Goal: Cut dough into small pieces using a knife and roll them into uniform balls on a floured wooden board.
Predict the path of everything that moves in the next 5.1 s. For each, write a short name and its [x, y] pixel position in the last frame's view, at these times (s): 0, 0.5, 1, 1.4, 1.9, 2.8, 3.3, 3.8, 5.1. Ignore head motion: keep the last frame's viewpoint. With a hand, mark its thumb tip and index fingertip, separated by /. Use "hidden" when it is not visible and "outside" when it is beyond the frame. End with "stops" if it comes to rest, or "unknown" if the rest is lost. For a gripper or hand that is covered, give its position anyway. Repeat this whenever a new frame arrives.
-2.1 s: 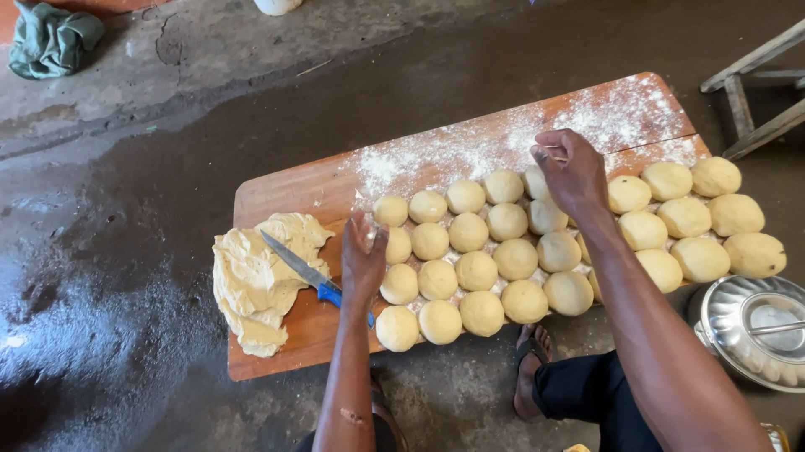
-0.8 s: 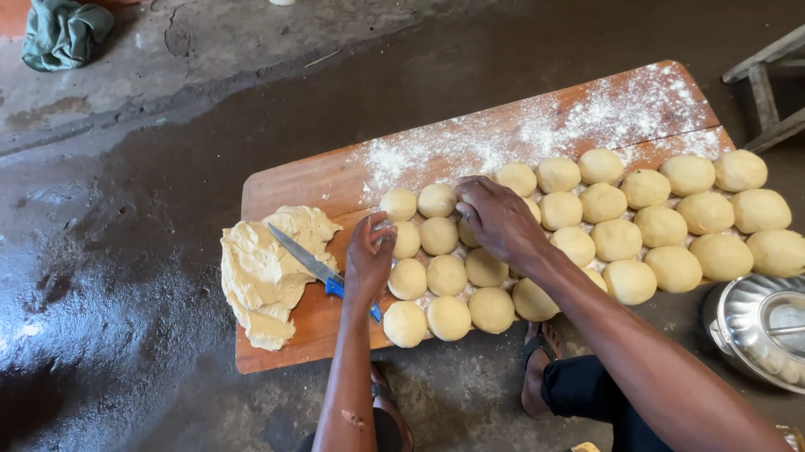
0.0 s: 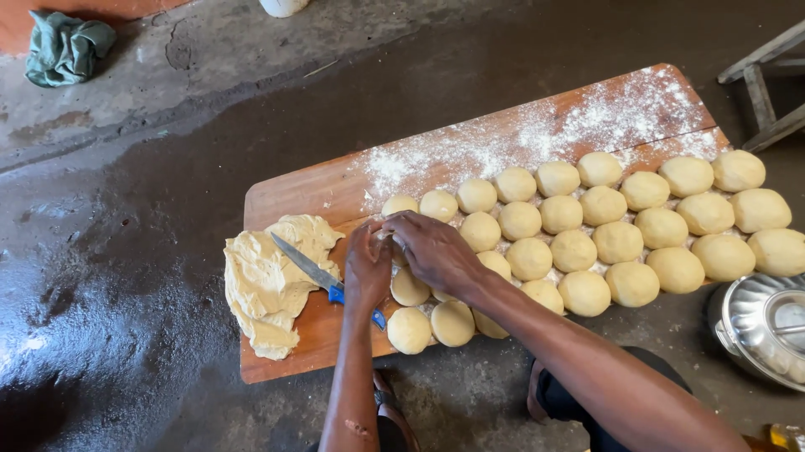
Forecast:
blue-handled knife: [324, 280] [324, 280] [324, 280] [324, 280] [324, 280] [324, 280] [267, 286] [321, 223] [262, 296]
left hand: [388, 246]/[385, 226] [349, 242]/[350, 228] [354, 244]/[353, 229] [359, 244]/[356, 228] [368, 240]/[366, 222] [321, 229]/[322, 218] [249, 263]/[247, 253] [330, 255]/[286, 218] [262, 290]/[247, 282]
right hand: [399, 241]/[384, 233] [382, 251]/[371, 220] [407, 226]/[407, 198] [439, 218]/[436, 191] [450, 235]/[452, 214] [374, 251]/[368, 236] [324, 299]/[336, 278] [335, 256]/[342, 245] [301, 311]/[321, 299]

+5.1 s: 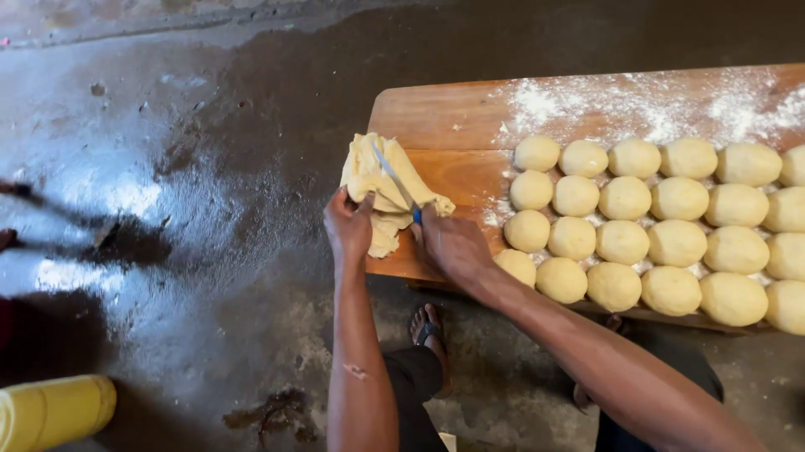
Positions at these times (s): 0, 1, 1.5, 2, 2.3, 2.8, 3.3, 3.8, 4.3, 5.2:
blue-handled knife: [405, 195] [404, 239] [434, 224] [466, 209] stops
round dough ball: hidden [333, 197] [344, 188] [458, 169] [427, 175] [461, 175] [456, 171] [438, 177] [441, 173] [466, 175]
left hand: [378, 196]/[364, 185] [333, 192]/[315, 188] [338, 199]/[321, 172] [461, 175]/[449, 149] [430, 190]/[419, 140] [473, 179]/[465, 164] [463, 184]/[459, 154] [439, 185]/[439, 155] [445, 176]/[441, 152] [471, 180]/[463, 161]
right hand: [414, 225]/[430, 222] [415, 263]/[426, 253] [433, 201]/[443, 180] [459, 179]/[475, 155] [448, 188]/[450, 176] [464, 180]/[472, 157] [463, 186]/[470, 160] [450, 189]/[457, 162] [460, 182]/[457, 161] [474, 179]/[486, 160]

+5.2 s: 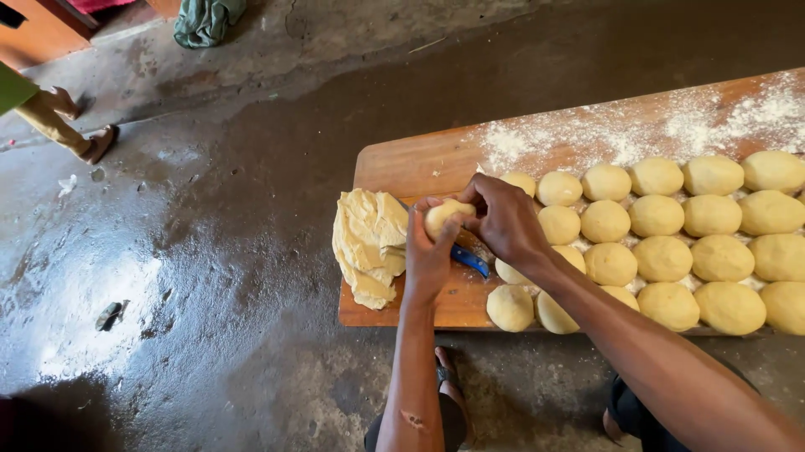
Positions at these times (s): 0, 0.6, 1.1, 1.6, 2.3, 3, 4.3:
round dough ball: [447, 217] [443, 216] [417, 223] [370, 222] [434, 216] [433, 215] [583, 175]
left hand: [452, 221]/[442, 205] [456, 212]/[438, 193] [437, 221]/[429, 204] [375, 223]/[362, 206] [439, 218]/[434, 197] [429, 214]/[426, 193] [492, 182]/[507, 165]
right hand: [454, 220]/[463, 201] [467, 221]/[461, 200] [441, 224]/[443, 214] [431, 259]/[411, 243] [440, 219]/[445, 197] [447, 218]/[451, 196] [565, 188]/[586, 150]

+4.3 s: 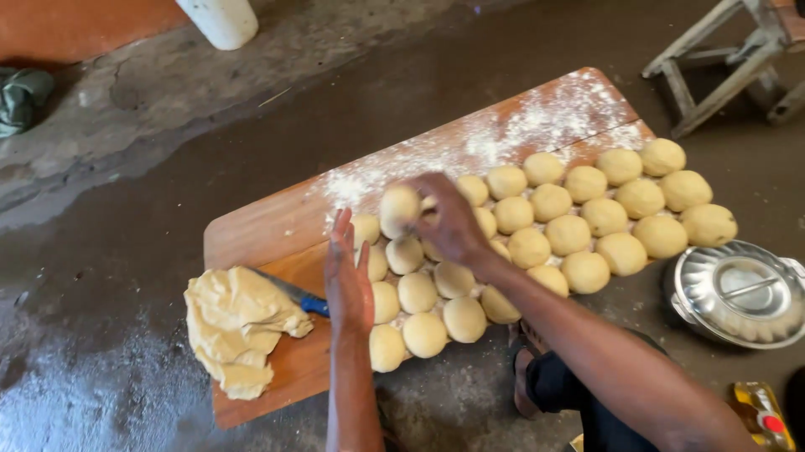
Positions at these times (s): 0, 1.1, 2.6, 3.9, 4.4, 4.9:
blue-handled knife: [299, 296] [299, 296] [241, 292] [306, 305] stops
round dough ball: [400, 210] [571, 153] hidden hidden hidden hidden
round dough ball: hidden hidden [241, 318] [291, 298] [267, 302] [314, 280]
left hand: [328, 235]/[346, 211] [244, 272]/[256, 262] [253, 310]/[233, 304] [259, 283]/[275, 260] [271, 313]/[224, 262] [320, 290]/[308, 259]
right hand: [399, 220]/[407, 181] [430, 198]/[426, 187] [282, 312]/[292, 307] [290, 315]/[277, 273] [280, 304]/[278, 277] [328, 280]/[328, 262]

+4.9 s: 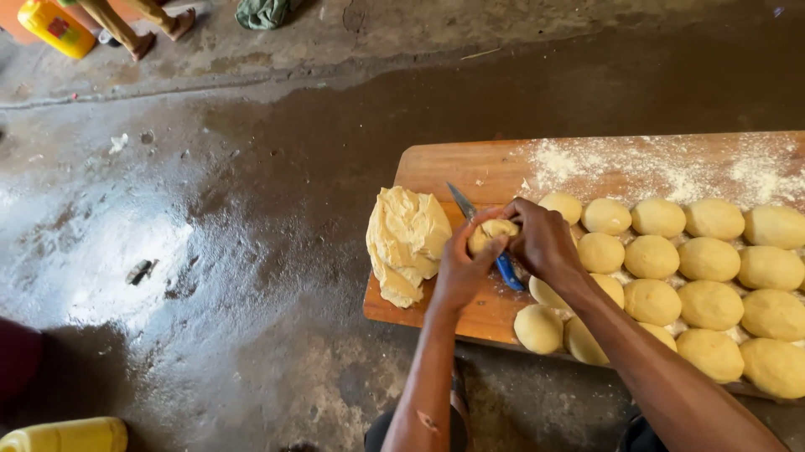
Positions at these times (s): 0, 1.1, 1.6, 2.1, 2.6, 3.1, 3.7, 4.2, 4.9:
round dough ball: [492, 235] [444, 229] [479, 224] [478, 218] [466, 225] [464, 228] [413, 227] [449, 232] [460, 222]
left hand: [506, 246]/[505, 213] [447, 237]/[439, 198] [489, 228]/[476, 208] [485, 226]/[474, 202] [469, 228]/[461, 205] [477, 228]/[465, 208] [422, 221]/[406, 202] [456, 231]/[451, 213] [464, 220]/[460, 199]
right hand: [496, 242]/[503, 225] [463, 250]/[454, 235] [479, 230]/[488, 208] [486, 225]/[491, 205] [480, 235]/[477, 212] [479, 229]/[483, 218] [480, 222]/[466, 206] [469, 219]/[462, 211] [481, 225]/[474, 220]

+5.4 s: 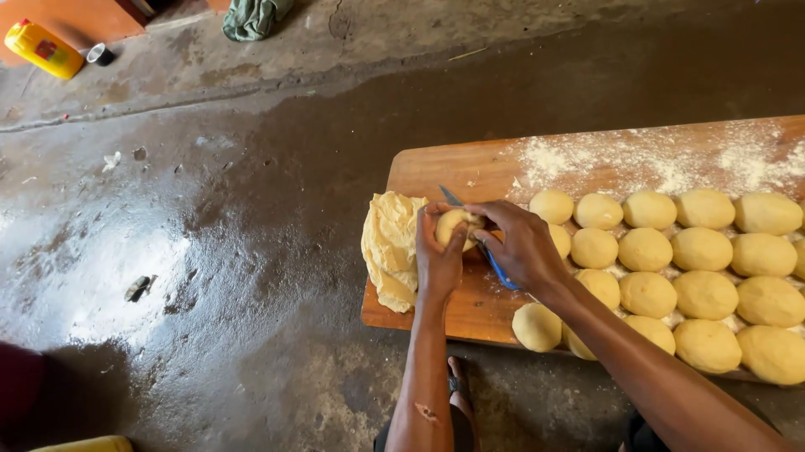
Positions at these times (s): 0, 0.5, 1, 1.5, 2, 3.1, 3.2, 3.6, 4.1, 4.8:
blue-handled knife: [488, 251] [488, 251] [488, 251] [488, 251] [488, 251] [488, 251] [488, 251] [488, 251] [474, 236] [410, 250]
round dough ball: [458, 227] [467, 230] [473, 228] [475, 223] [462, 219] outside outside outside hidden hidden
left hand: [462, 225]/[447, 208] [473, 225]/[460, 214] [473, 232]/[471, 209] [472, 224]/[465, 202] [427, 206]/[449, 194] [521, 204]/[526, 199] [499, 202]/[507, 197] [427, 208]/[436, 206] [393, 251]/[372, 236] [389, 249]/[382, 234]
right hand: [475, 231]/[467, 213] [479, 237]/[479, 212] [491, 235]/[485, 213] [495, 231]/[493, 208] [487, 233]/[489, 203] outside outside [787, 173]/outside [483, 270]/[490, 238] [430, 283]/[438, 277]

